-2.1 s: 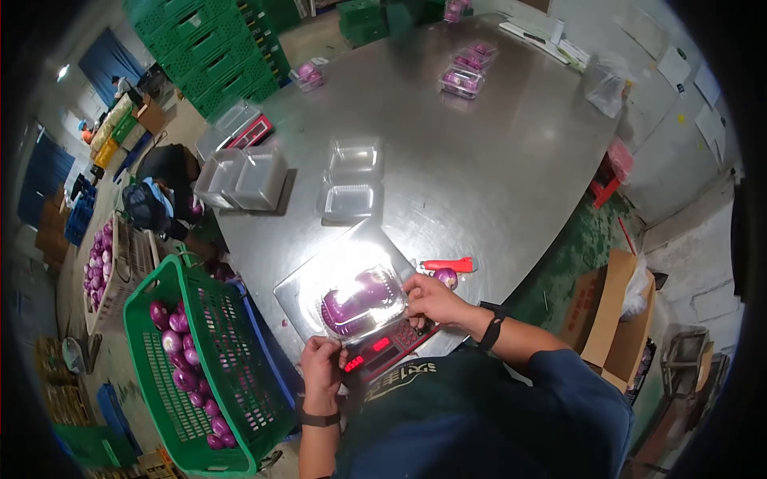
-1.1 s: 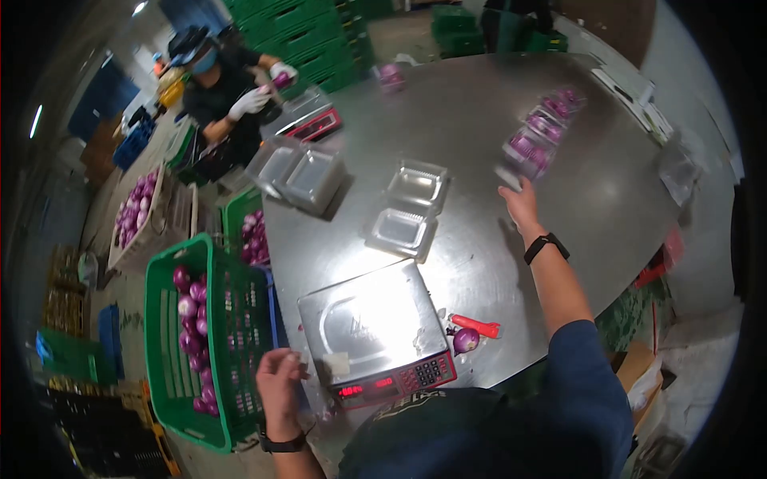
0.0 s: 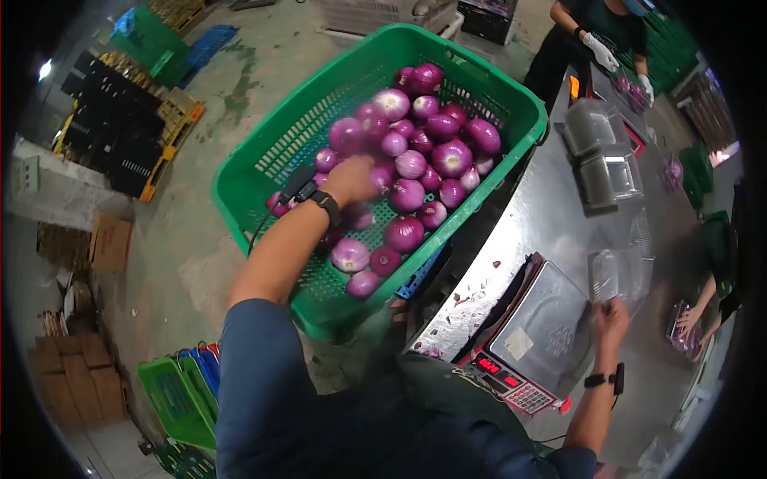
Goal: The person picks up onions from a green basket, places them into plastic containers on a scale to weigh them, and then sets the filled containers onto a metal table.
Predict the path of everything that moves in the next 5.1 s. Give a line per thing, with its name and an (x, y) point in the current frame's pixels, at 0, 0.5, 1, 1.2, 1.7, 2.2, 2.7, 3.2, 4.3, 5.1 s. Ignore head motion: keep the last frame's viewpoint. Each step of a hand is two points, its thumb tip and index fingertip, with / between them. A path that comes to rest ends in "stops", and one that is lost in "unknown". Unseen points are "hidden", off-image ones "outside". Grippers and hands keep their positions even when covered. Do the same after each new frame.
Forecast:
clear plastic clamshell container: (618, 275) (546, 327) (546, 327) (546, 327) (546, 327) (546, 327) (546, 327) (546, 327) (546, 327) (532, 316)
red onion: hidden (377, 169) (556, 262) (581, 316) (581, 350) (580, 339) (562, 356) (547, 356) (558, 354) (552, 351)
red onion: (442, 126) (442, 126) (442, 126) (442, 126) (442, 126) (442, 126) (442, 126) (447, 126) (543, 357) (535, 351)
left hand: (375, 190)/(368, 168) (386, 168)/(387, 151) (447, 202)/(441, 202) (389, 224)/(388, 211) (354, 172)/(346, 163) (317, 168)/(308, 161) (359, 134)/(358, 116) (440, 136)/(445, 109) (537, 378)/(555, 356) (508, 357)/(505, 341)
right hand: (596, 306)/(606, 314) (528, 334)/(546, 317) (520, 267)/(563, 231) (570, 312)/(584, 295) (588, 351)/(580, 332) (585, 344)/(585, 322) (562, 350)/(576, 336) (546, 354)/(566, 336) (560, 380)/(585, 363) (601, 327)/(604, 316)

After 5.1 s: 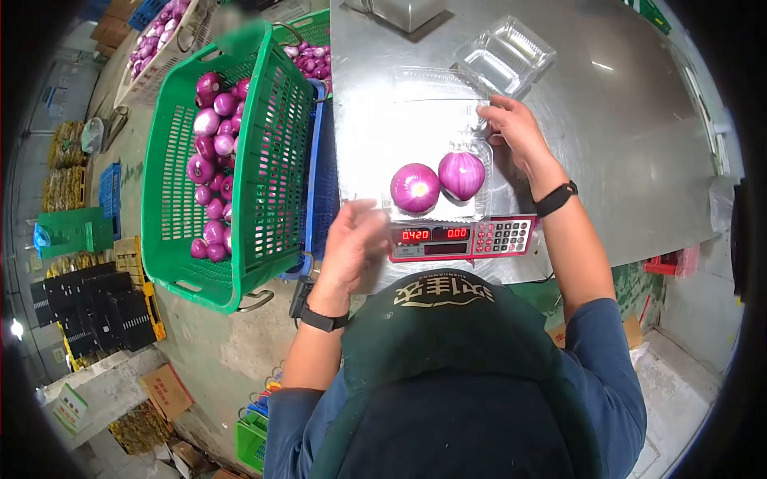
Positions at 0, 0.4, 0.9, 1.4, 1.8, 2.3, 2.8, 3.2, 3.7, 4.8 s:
clear plastic clamshell container: (439, 162) (436, 181) (512, 176) (640, 108) (666, 65) stops
clear plastic clamshell container: (505, 60) (505, 60) (505, 60) (505, 60) (505, 57) (501, 60) (458, 152) (448, 152) stops
red onion: (461, 175) (463, 178) (538, 177) (644, 119) hidden hidden hidden hidden hidden hidden
red onion: (415, 188) (420, 189) (504, 175) (639, 99) hidden hidden hidden hidden hidden hidden
pale purple onion: (207, 122) (207, 122) (207, 122) (207, 122) (207, 122) (207, 122) (208, 119) (184, 105) (348, 101) (497, 155)
left hand: (379, 215)/(374, 203) (387, 221)/(382, 217) (482, 196)/(474, 177) (447, 175)/(436, 164) (200, 213)/(190, 206) (158, 182)/(154, 184) (214, 126)/(198, 113) (169, 105)/(187, 95) (227, 82)/(226, 78) (237, 141)/(234, 68)
right hand: (483, 108)/(490, 99) (500, 229)/(499, 172) (558, 201)/(558, 182) (636, 116)/(628, 118) (493, 75)/(493, 68) (485, 80)/(491, 78) (443, 195)/(450, 178) (325, 152)/(336, 101) (309, 113)/(358, 67) (471, 177)/(503, 122)

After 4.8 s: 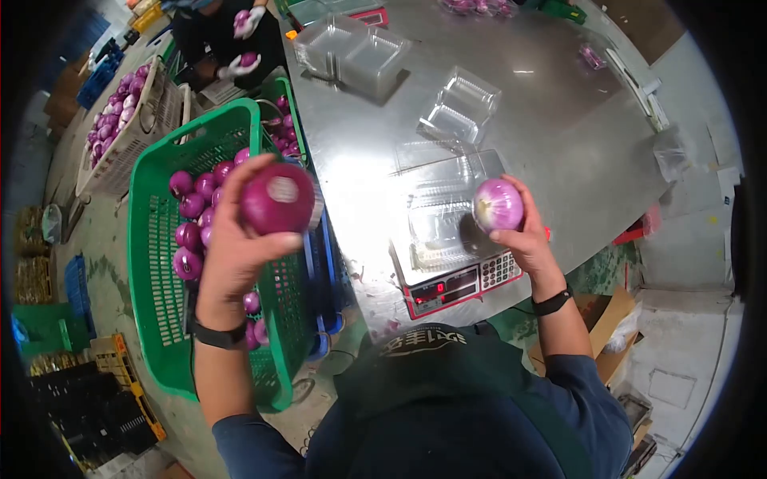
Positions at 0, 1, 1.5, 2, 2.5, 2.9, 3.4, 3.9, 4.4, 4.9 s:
clear plastic clamshell container: (441, 210) (441, 210) (457, 203) (453, 225) (519, 206) (581, 120) hidden hidden hidden hidden
clear plastic clamshell container: (460, 109) (460, 109) (460, 109) (460, 109) (460, 109) (460, 109) (459, 108) (453, 108) (455, 207) (442, 212)
pale purple onion: (499, 206) (482, 215) (480, 215) (484, 218) (543, 202) (588, 124) hidden hidden hidden hidden
dark red onion: (278, 200) (453, 234) (453, 234) (455, 228) (523, 205) (579, 110) hidden hidden hidden hidden
left hand: (304, 241)/(269, 158) (451, 250)/(430, 216) (441, 273)/(432, 261) (444, 261)/(436, 255) (515, 226)/(500, 211) (482, 212)/(467, 199) (220, 321)/(206, 314) (194, 274)/(183, 271) (210, 244)/(202, 226) (156, 214)/(181, 203)
right hand: (493, 233)/(501, 179) (496, 228)/(502, 195) (502, 181)/(493, 151) (516, 246)/(510, 228) (560, 212)/(545, 203) (587, 126)/(578, 127) (448, 138)/(448, 132) (450, 132)/(460, 128) (463, 258)/(467, 239) (327, 248)/(321, 203)

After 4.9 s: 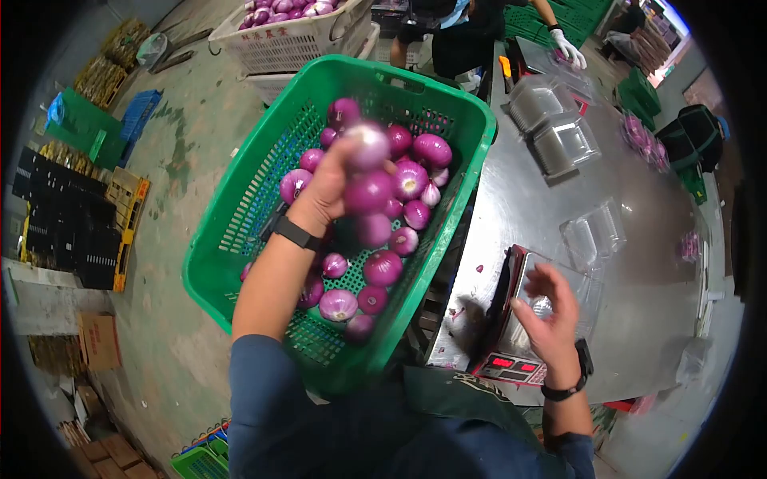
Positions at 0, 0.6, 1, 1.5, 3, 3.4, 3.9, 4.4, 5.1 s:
clear plastic clamshell container: (554, 299) (554, 299) (554, 299) (554, 299) (554, 299) (551, 308) (561, 339) (583, 342) (684, 286)
pale purple onion: (366, 146) (567, 282) (600, 326) (592, 336) (561, 347) (561, 347) (562, 349) (583, 345) hidden
dark red onion: (369, 192) (407, 214) (439, 234) (485, 263) (545, 345) (545, 345) (547, 346) (573, 338) hidden
small red onion: hidden hidden (375, 163) (501, 190) (567, 326) (567, 326) (568, 328) hidden hidden
left hand: (363, 140)/(390, 150) (386, 177)/(368, 154) (384, 166)/(376, 160) (503, 189)/(527, 198) (522, 331)/(516, 318) (526, 357)/(521, 343) (523, 356)/(520, 353) (559, 348)/(561, 330) (574, 337)/(568, 324)
right hand: (515, 304)/(536, 269) (577, 289)/(582, 265) (609, 330)/(611, 319) (584, 349)/(605, 330) (609, 320)/(608, 313) (602, 296)/(603, 281) (576, 374)/(588, 342) (598, 364)/(599, 343) (661, 287)/(656, 285)

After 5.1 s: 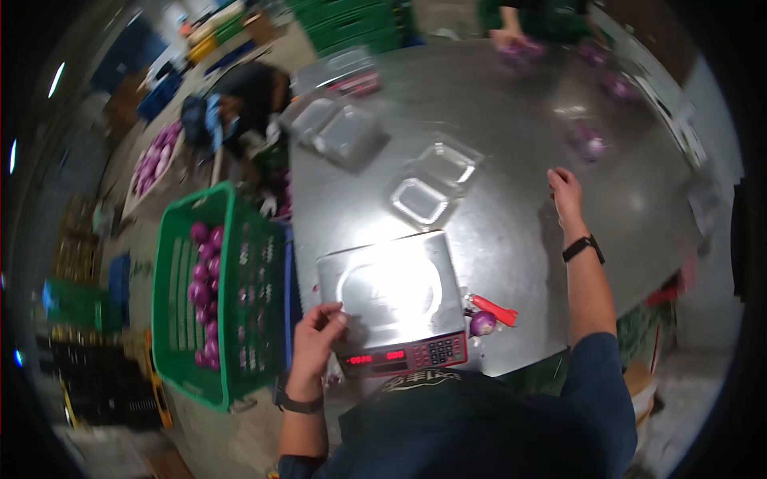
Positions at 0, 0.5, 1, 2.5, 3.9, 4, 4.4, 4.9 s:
clear plastic clamshell container: (435, 182) (426, 181) (419, 182) (384, 292) stops
large purple onion: (199, 292) (199, 292) (195, 292) (361, 276) (313, 337) (338, 332) (356, 321) (344, 324)
red onion: hidden hidden hidden hidden (327, 334) (385, 318) (386, 314) (381, 307)
left hand: (342, 318)/(339, 307) (163, 333)/(160, 331) (195, 303)/(182, 293) (185, 295)/(186, 295) (307, 356)/(296, 314) (332, 347)/(313, 309) (372, 338)/(348, 304) (358, 337)/(329, 303)
right hand: (550, 170)/(550, 171) (402, 214)/(410, 212) (408, 207)/(416, 205) (345, 286)/(366, 253) (320, 356)/(331, 307) (369, 341)/(392, 292) (386, 332)/(392, 294) (384, 319)/(399, 287)

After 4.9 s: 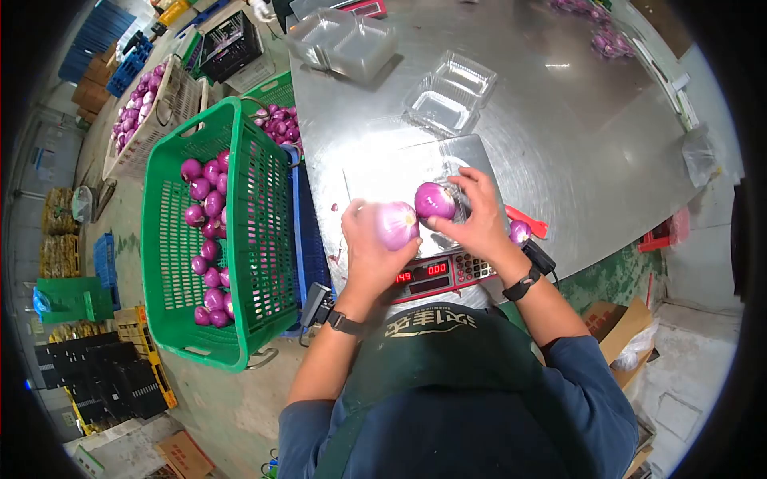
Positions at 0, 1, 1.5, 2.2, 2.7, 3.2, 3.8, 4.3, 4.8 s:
clear plastic clamshell container: (415, 199) (422, 216) (504, 196) (615, 52) (615, 52) hidden hidden hidden hidden
clear plastic clamshell container: (451, 95) (451, 95) (451, 95) (451, 95) (451, 95) (449, 92) (443, 96) (440, 101) (438, 189)
large purple onion: (394, 225) (407, 218) (507, 186) hidden hidden hidden hidden hidden hidden
red onion: (435, 202) (450, 203) (539, 184) hidden hidden hidden hidden hidden hidden
left hand: (410, 242)/(374, 202) (388, 254)/(381, 242) (489, 216)/(479, 205) (488, 262)/(482, 254) (362, 305)/(354, 294) (258, 327)/(237, 335) (191, 289)/(186, 284) (231, 280)/(233, 269) (241, 286)/(236, 274)
right hand: (439, 216)/(454, 178) (475, 243)/(474, 214) (547, 191)/(536, 179) (587, 186)/(587, 180) (552, 206)/(552, 200) (438, 127)/(440, 117) (436, 130)/(441, 126) (429, 118)/(442, 115) (418, 229)/(417, 214)

